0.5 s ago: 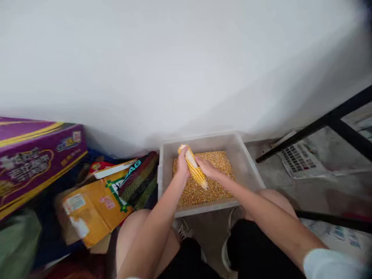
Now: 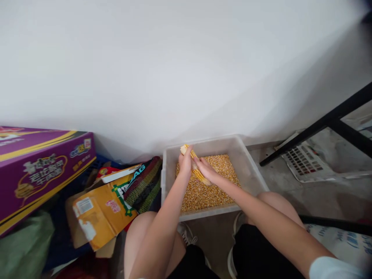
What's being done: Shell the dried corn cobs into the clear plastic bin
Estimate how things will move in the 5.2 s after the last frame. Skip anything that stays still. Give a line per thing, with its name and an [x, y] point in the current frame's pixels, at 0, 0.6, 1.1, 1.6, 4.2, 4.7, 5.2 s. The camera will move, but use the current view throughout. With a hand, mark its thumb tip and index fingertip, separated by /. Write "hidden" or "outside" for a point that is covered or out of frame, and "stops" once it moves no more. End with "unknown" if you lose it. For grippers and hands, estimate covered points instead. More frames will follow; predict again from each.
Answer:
yellow dried corn cob: [195, 166] [206, 165] [207, 171] [211, 161] [212, 155] [206, 169] [212, 177]
left hand: [192, 146]/[191, 149] [209, 152]/[206, 163] [207, 150]/[209, 161] [216, 155]/[209, 162] [209, 162]/[206, 160] [202, 177]/[201, 164] [207, 185]/[207, 172]
right hand: [194, 159]/[194, 164] [209, 151]/[207, 156] [211, 152]/[210, 154] [215, 147]/[216, 150] unknown

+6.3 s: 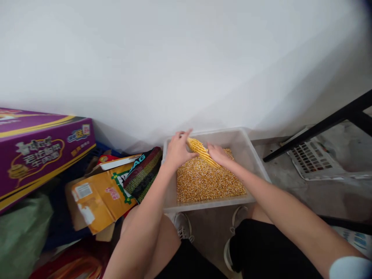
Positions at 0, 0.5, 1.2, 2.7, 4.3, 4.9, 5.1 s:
yellow dried corn cob: [202, 152] [196, 154] [190, 152] [193, 155] [186, 152] [190, 150] [186, 148]
left hand: [198, 154]/[191, 136] [200, 144]/[197, 144] [192, 141]/[190, 143] [194, 143]/[192, 145] [183, 138]/[184, 142] [188, 135]/[188, 139] [184, 134]/[184, 137]
right hand: [206, 142]/[206, 154] [202, 144]/[198, 158] [197, 149]/[198, 160] [198, 150]/[197, 161] [195, 149]/[196, 163] [199, 149]/[199, 159] [201, 143]/[199, 156]

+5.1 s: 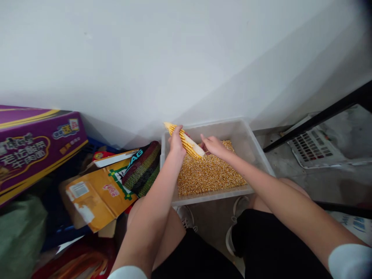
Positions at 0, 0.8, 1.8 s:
yellow dried corn cob: [185, 141] [195, 146] [198, 150]
left hand: [183, 126]/[183, 129] [196, 130]/[195, 134] [196, 132]/[197, 136]

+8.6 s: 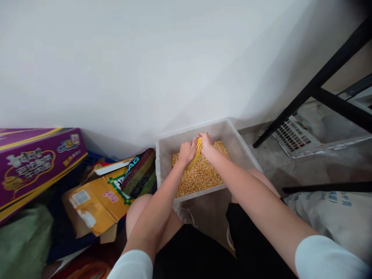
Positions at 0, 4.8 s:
right hand: [199, 134]/[200, 135] [191, 125]/[190, 135]

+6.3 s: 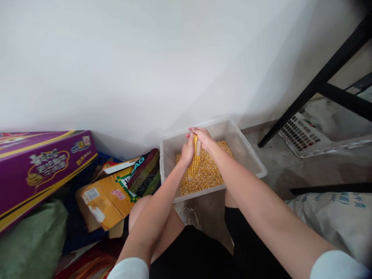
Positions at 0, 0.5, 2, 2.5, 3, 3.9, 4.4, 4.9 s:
yellow dried corn cob: [195, 156] [192, 153] [193, 159] [191, 156] [187, 154] [182, 158] [185, 160] [196, 153]
right hand: [191, 128]/[188, 129] [202, 126]/[198, 133] [194, 132]/[193, 140] [200, 131]/[197, 137] unknown

